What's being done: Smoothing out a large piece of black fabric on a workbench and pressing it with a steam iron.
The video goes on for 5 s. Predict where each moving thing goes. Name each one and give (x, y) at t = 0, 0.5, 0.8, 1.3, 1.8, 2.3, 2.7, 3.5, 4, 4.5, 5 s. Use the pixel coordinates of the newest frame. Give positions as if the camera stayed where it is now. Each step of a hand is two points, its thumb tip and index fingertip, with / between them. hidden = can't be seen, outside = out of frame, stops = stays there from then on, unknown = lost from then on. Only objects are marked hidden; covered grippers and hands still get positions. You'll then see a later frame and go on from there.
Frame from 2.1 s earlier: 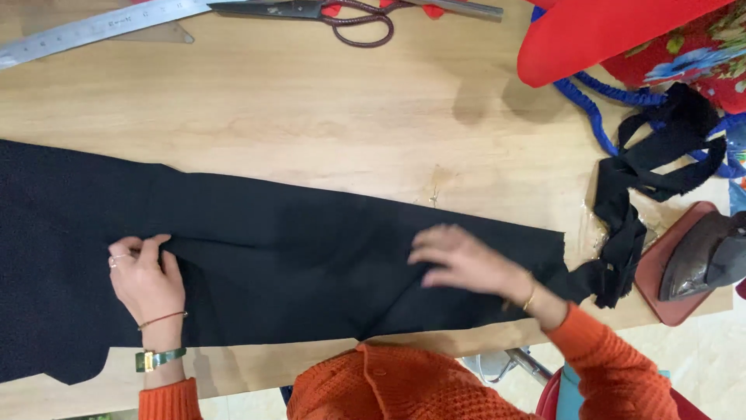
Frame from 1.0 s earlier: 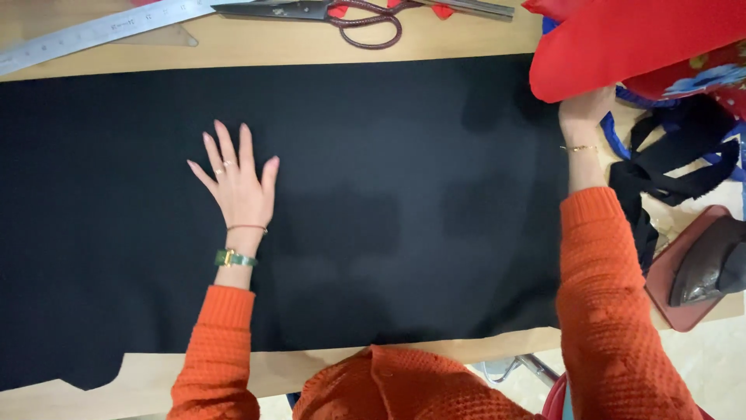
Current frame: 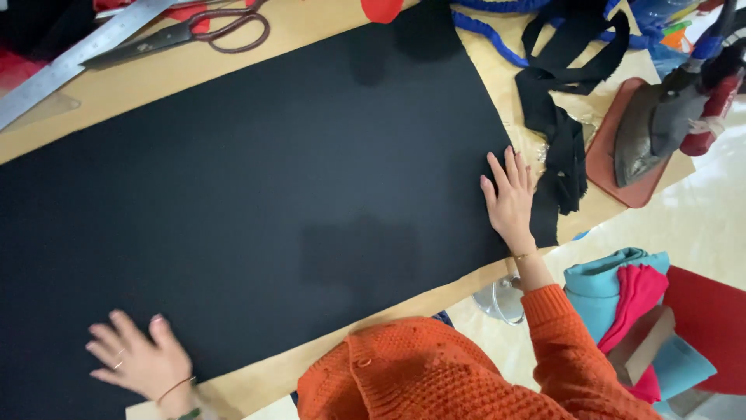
large black fabric: (268, 204) (257, 223) (276, 207) (277, 206) (288, 206) (286, 205) (288, 210) (286, 207) (244, 222) (212, 242) (181, 282)
left hand: (156, 318)/(114, 314) (156, 355)/(114, 359) (361, 291)/(346, 259) (392, 283)/(386, 249) (391, 284)/(386, 249) (392, 284)/(387, 250) (391, 284)/(387, 250) (394, 285)/(390, 251) (401, 274)/(395, 240) (402, 279)/(396, 244) (396, 278)/(383, 244)
right hand: (485, 178)/(490, 154) (554, 203)/(559, 193) (532, 227)/(541, 206) (505, 202)/(522, 192) (512, 231)/(506, 197) (525, 216)/(535, 220) (510, 229)/(515, 185) (478, 192)/(480, 162) (459, 157)/(469, 128) (458, 60)/(453, 33) (416, 74)/(426, 46)

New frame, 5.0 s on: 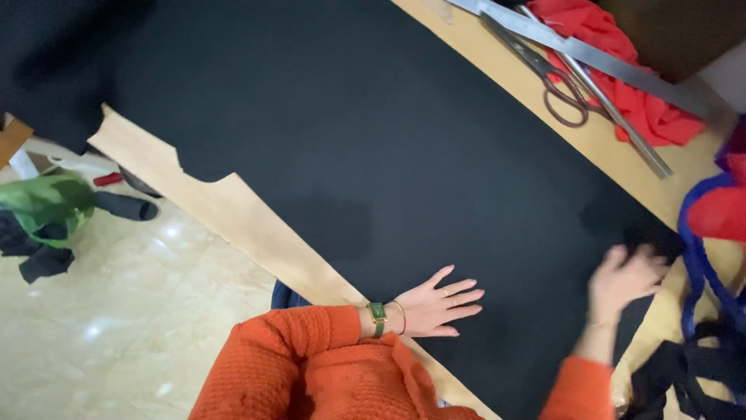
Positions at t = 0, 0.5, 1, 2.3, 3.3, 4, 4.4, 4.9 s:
large black fabric: (338, 152) (334, 150) (300, 114) (310, 97) (294, 101) (286, 91) (287, 90) (304, 97)
left hand: (459, 334)/(481, 306) (322, 129)/(314, 106) (159, 109)/(122, 101) (268, 12)/outside (133, 60)/(112, 37) (34, 67)/(41, 89) (18, 74)/(34, 80) (177, 49)/(158, 17)
right hand: (622, 252)/(649, 248) (502, 264)/(527, 253) (503, 259)/(530, 252) (557, 210)/(583, 211) (565, 212)/(591, 213) (535, 187)/(558, 188) (536, 189)/(558, 189) (538, 193)/(560, 187)

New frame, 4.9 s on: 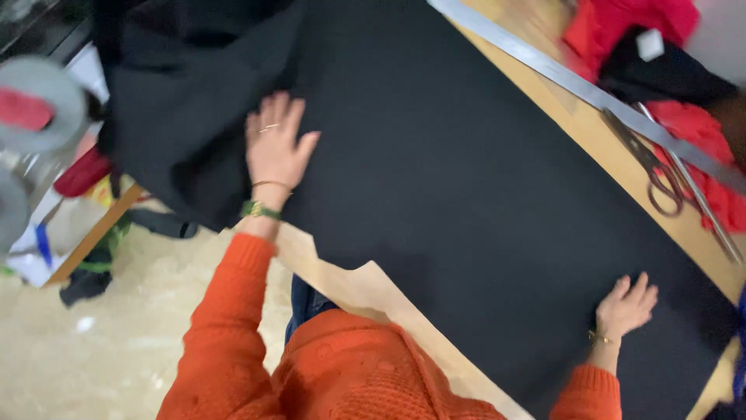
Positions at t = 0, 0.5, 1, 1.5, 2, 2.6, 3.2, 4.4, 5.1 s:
large black fabric: (420, 175) (454, 194) (493, 230) (448, 229) (491, 236) (448, 232) (439, 210) (382, 184) (386, 181)
left hand: (315, 135)/(299, 103) (302, 133)/(285, 103) (291, 168)/(278, 149) unknown
right hand: (628, 277)/(648, 272) (648, 383)/(667, 387) (678, 393)/(708, 405) (740, 360)/outside (728, 352)/outside (708, 372)/(713, 384) (672, 342)/(700, 348) (272, 211)/(274, 211) (276, 197)/(269, 183)

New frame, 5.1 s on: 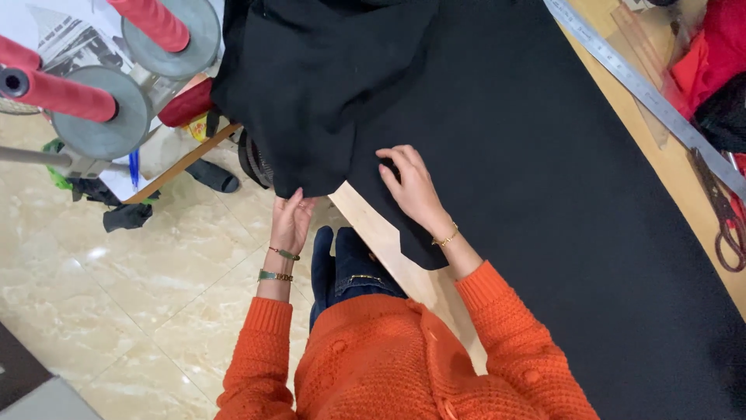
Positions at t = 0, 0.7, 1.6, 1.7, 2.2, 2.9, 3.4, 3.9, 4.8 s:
large black fabric: (490, 175) (495, 172) (497, 173) (501, 173) (494, 167) (478, 138) (461, 126) (470, 120) (500, 162)
left hand: (303, 191)/(294, 182) (283, 196)/(285, 182) (284, 192)/(266, 195) (349, 181)/(343, 173) (407, 156)/(398, 144) (486, 79)/(482, 47) (492, 85)/(483, 38) (478, 93)/(476, 38) (529, 53)/(539, 21)
right hand: (383, 168)/(377, 153) (433, 110)/(424, 85) (448, 121)/(447, 99) (447, 128)/(446, 106) (520, 84)/(522, 65) (528, 8)/outside outside outside (581, 103)/(595, 86)

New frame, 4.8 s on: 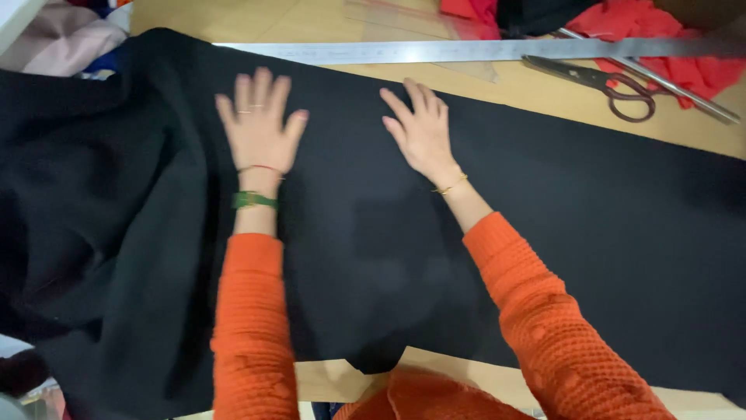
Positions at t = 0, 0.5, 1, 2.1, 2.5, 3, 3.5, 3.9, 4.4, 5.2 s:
large black fabric: (367, 222) (394, 226) (397, 226) (372, 248) (384, 272) (374, 275) (376, 272) (385, 268) (390, 248) (402, 233)
left hand: (304, 114)/(285, 80) (340, 204)/(322, 170) (253, 269)/(227, 241) (231, 375)/(234, 361) (242, 377)/(233, 373) (243, 379)/(238, 380) (255, 382)/(252, 379) (284, 334)/(272, 320) (269, 291)/(257, 270) (421, 367)/(415, 350)
right hand: (385, 118)/(384, 91) (598, 196)/(619, 179) (650, 296)/(665, 285) (642, 288)/(657, 278) (429, 328)/(425, 320) (386, 360)/(382, 353) (392, 350)/(393, 347) (404, 346)/(401, 337) (531, 286)/(530, 270) (583, 312)/(591, 297)

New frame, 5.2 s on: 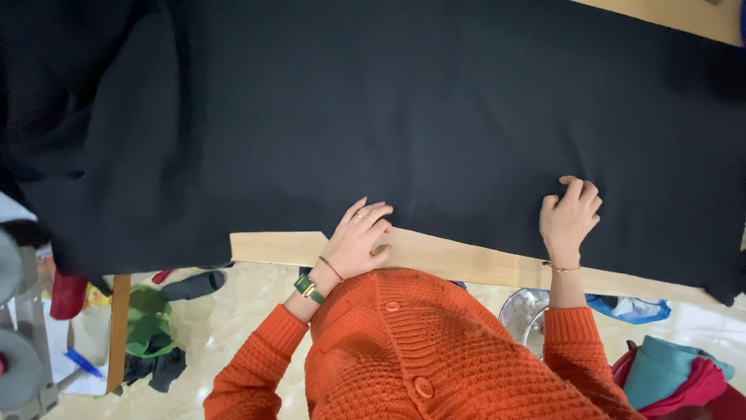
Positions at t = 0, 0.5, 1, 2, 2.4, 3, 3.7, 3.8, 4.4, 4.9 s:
large black fabric: (373, 123) (398, 136) (415, 128) (427, 132) (423, 130) (387, 117) (436, 111) (448, 108) (486, 118) (509, 123)
left hand: (391, 249)/(386, 233) (378, 169)/(376, 164) (407, 197)/(402, 170) (353, 11)/outside outside (220, 79)/(194, 52) (229, 109)/(188, 81) (224, 108)/(188, 83) (301, 124)/(280, 95) (528, 207)/(533, 168)
right hand: (556, 202)/(564, 184) (448, 181)/(433, 163) (491, 231)/(479, 222) (703, 112)/(734, 118) (713, 109)/(741, 119) (698, 160)/(723, 158) (632, 179)/(654, 170) (634, 183)/(656, 173) (711, 257)/(735, 253) (740, 275)/outside

